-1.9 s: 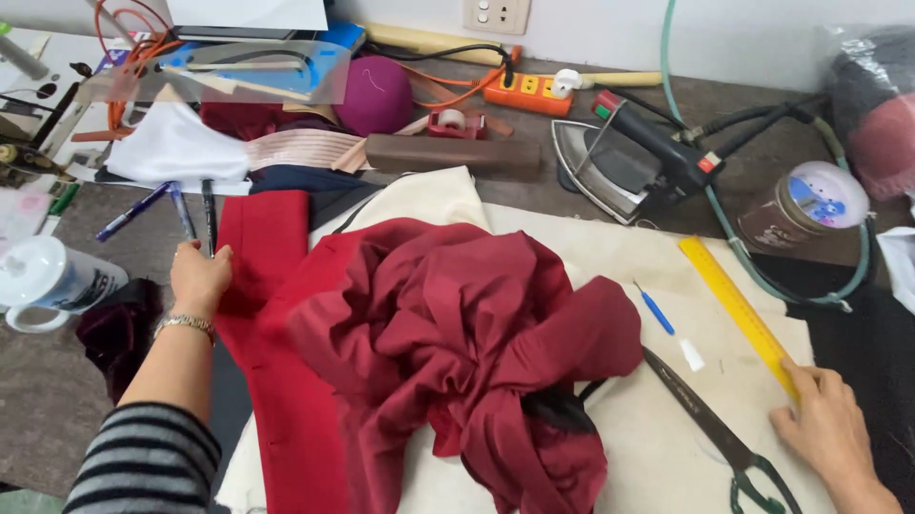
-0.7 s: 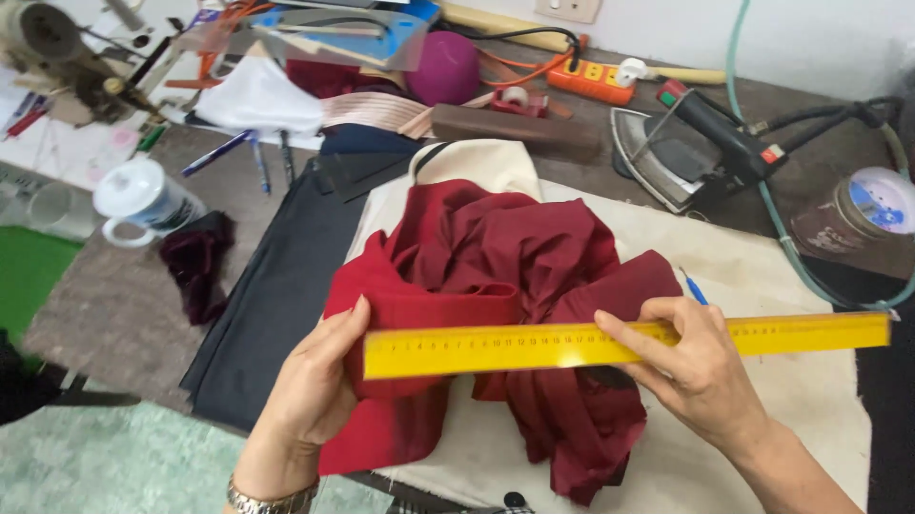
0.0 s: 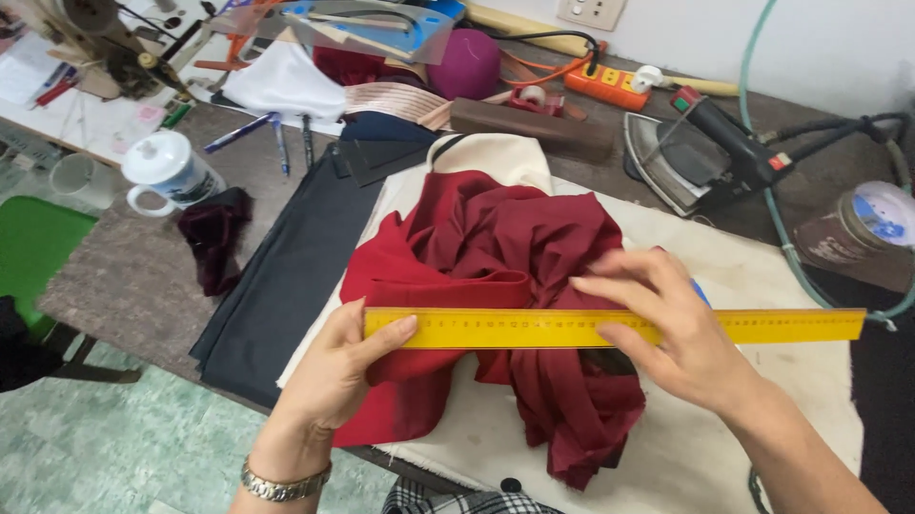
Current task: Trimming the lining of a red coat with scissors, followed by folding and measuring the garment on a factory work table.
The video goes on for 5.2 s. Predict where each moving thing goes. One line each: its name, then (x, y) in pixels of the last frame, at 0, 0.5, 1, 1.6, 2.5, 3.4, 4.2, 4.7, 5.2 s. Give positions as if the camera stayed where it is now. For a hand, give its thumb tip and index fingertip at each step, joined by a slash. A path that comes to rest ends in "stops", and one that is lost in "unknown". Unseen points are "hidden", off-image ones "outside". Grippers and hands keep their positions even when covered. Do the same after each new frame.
red coat with maroon lining: (486, 293) (471, 290) (463, 284) (458, 293) (458, 297) (457, 300) (468, 307) stops
yellow ruler: (608, 328) (603, 331) (597, 316) (870, 383) (888, 406) stops
left hand: (419, 321)/(438, 307) (379, 326)/(384, 328) (365, 318)/(378, 303) (223, 234)/(194, 220) (524, 370)/(499, 382) (514, 364)/(492, 360) (523, 371)/(510, 370) (545, 379)/(537, 358) (535, 367)/(528, 344)
right hand: (605, 324)/(579, 282) (481, 285)/(525, 303) (535, 344)/(491, 276) (887, 397)/(887, 396) (568, 377)/(562, 383) (565, 363)/(560, 349) (593, 347)/(594, 357) (586, 355)/(584, 360) (609, 356)/(613, 348)

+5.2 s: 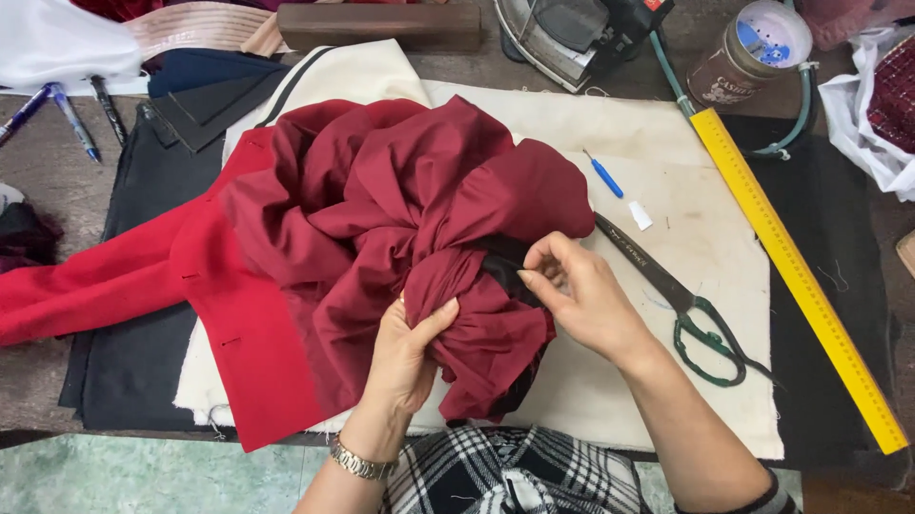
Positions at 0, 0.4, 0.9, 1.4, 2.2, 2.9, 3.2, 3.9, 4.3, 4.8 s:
left hand: (453, 304)/(446, 280) (457, 295)/(466, 286) (447, 300)/(441, 340) (427, 290)/(434, 277) (470, 265)/(456, 254) (368, 249)/(349, 272) (456, 290)/(488, 246) (518, 350)/(494, 334) (514, 316)/(517, 295) (488, 295)/(475, 305)
right hand: (525, 275)/(528, 266) (500, 311)/(502, 289) (500, 308)/(505, 313) (503, 317)/(495, 310) (482, 302)/(495, 301) (567, 246)/(573, 245) (545, 264)/(536, 259) (568, 272)/(569, 272) (570, 279)/(578, 275) (565, 279)/(571, 279)

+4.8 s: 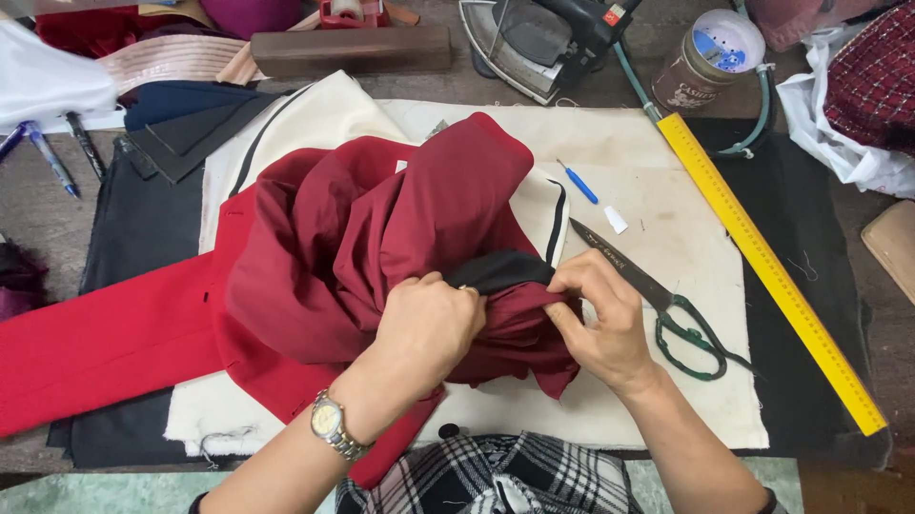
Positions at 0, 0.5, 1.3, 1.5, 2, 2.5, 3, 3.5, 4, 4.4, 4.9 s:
left hand: (470, 309)/(458, 319) (470, 332)/(476, 292) (473, 318)/(455, 306) (476, 316)/(462, 304) (466, 324)/(461, 304) (459, 321)/(453, 313) (452, 315)/(458, 311) (452, 319)/(450, 322) (406, 364)/(411, 365) (419, 349)/(425, 353) (444, 319)/(481, 298)
right hand: (542, 290)/(547, 290) (537, 313)/(545, 312) (507, 319)/(497, 305) (500, 325)/(488, 304) (501, 309)/(492, 292) (510, 311)/(500, 300) (490, 340)/(485, 351) (489, 326)/(478, 322) (487, 301)/(486, 308) (474, 301)/(484, 317) (511, 317)/(515, 318)

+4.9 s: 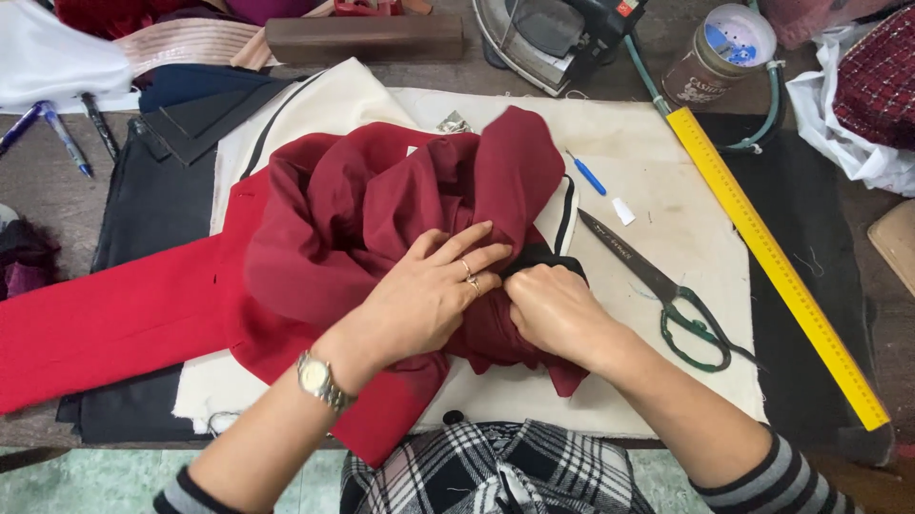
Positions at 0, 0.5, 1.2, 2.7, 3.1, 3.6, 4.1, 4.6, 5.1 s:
red coat with maroon lining: (389, 260) (425, 242) (409, 241) (417, 248) (425, 245) (425, 246) (415, 250) stops
large green-handled scissors: (665, 288) (665, 288) (665, 288) (665, 288) (665, 288) (665, 288) (665, 288) (667, 295) (627, 255)
left hand: (454, 301)/(491, 281) (467, 305)/(495, 284) (424, 296)/(431, 281) (416, 254)/(418, 266) (491, 301)/(436, 280) (472, 303)/(480, 287) (480, 329)/(468, 268) (495, 329)/(464, 266) (494, 326)/(464, 262)
right hand: (519, 303)/(523, 304) (552, 221)/(587, 246) (514, 339)/(539, 347) (503, 337)/(510, 338) (514, 347)/(504, 340) (505, 395)/(480, 350) (693, 329)/(686, 280) (670, 339)/(682, 300) (595, 346)/(591, 305)

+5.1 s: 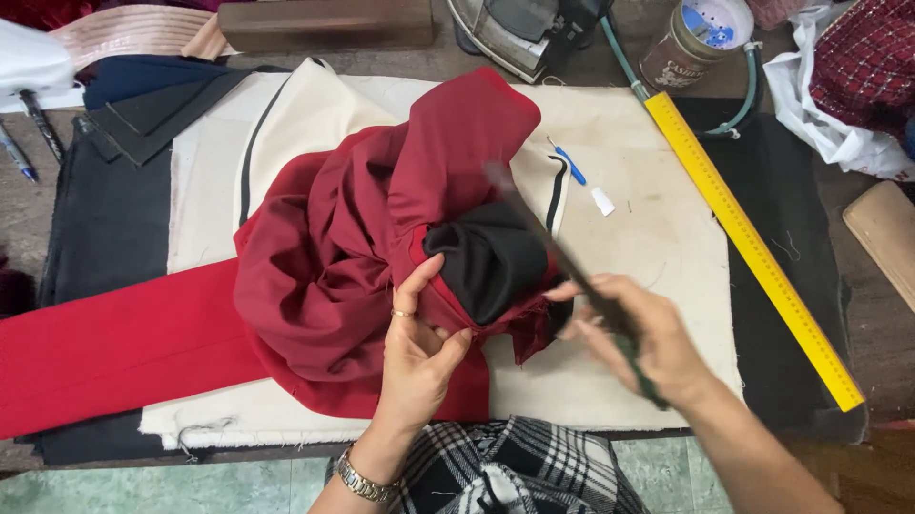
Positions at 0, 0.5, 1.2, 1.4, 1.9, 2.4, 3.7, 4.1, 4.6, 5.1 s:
large green-handled scissors: (589, 293) (527, 318) (648, 343) (656, 351) (647, 361) (610, 361) (621, 370) (711, 254) (701, 241) (701, 241)
left hand: (472, 327)/(439, 261) (454, 308)/(398, 238) (454, 315)/(404, 244) (454, 315)/(401, 244) (455, 318)/(406, 243) (474, 310)/(442, 255) (512, 340)/(442, 263) (501, 347)/(439, 262) (501, 350)/(471, 280) (454, 307)/(390, 240)
right hand: (576, 344)/(571, 302) (518, 341)/(512, 331) (687, 376)/(648, 353) (710, 388)/(665, 338) (668, 389)/(658, 384) (648, 365)/(603, 400) (664, 363)/(615, 406) (678, 285)/(715, 262) (663, 253)/(668, 230) (519, 335)/(528, 299)

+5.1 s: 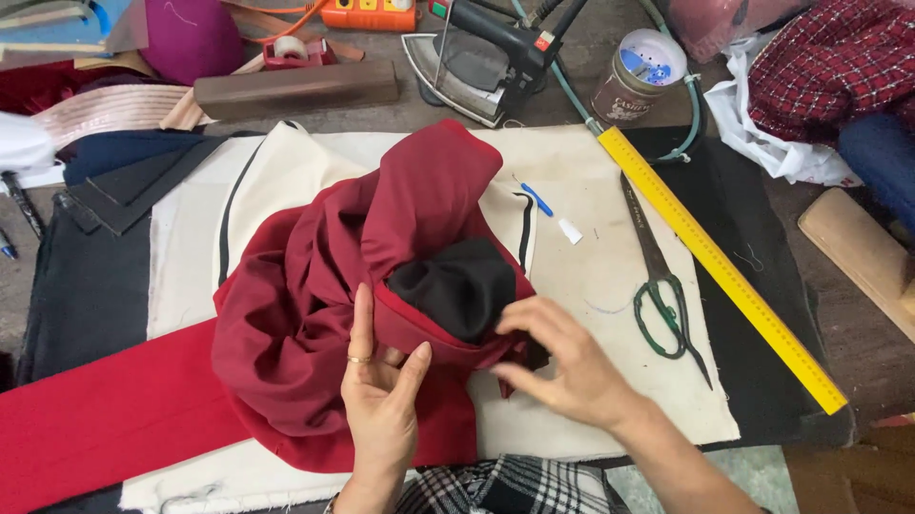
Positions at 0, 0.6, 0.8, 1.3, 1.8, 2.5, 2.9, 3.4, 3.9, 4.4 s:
red coat with maroon lining: (369, 303) (364, 305) (365, 301) (361, 297) (351, 297) (354, 297) (356, 296) (358, 297) (367, 296) (361, 307)
left hand: (426, 349)/(360, 288) (418, 336)/(351, 282) (381, 323)/(310, 280) (385, 322)/(325, 269) (470, 386)/(502, 334) (450, 317)/(470, 292) (450, 321)/(461, 299) (455, 324)/(454, 322) (456, 295)/(418, 304) (434, 339)/(438, 345)
right hand: (492, 370)/(498, 334) (489, 370)/(451, 359) (514, 382)/(537, 372) (543, 322)/(540, 331) (455, 324)/(462, 300) (500, 307)/(495, 302) (506, 292)/(505, 298) (505, 301)/(496, 313) (491, 277)/(478, 273) (476, 342)/(472, 346)

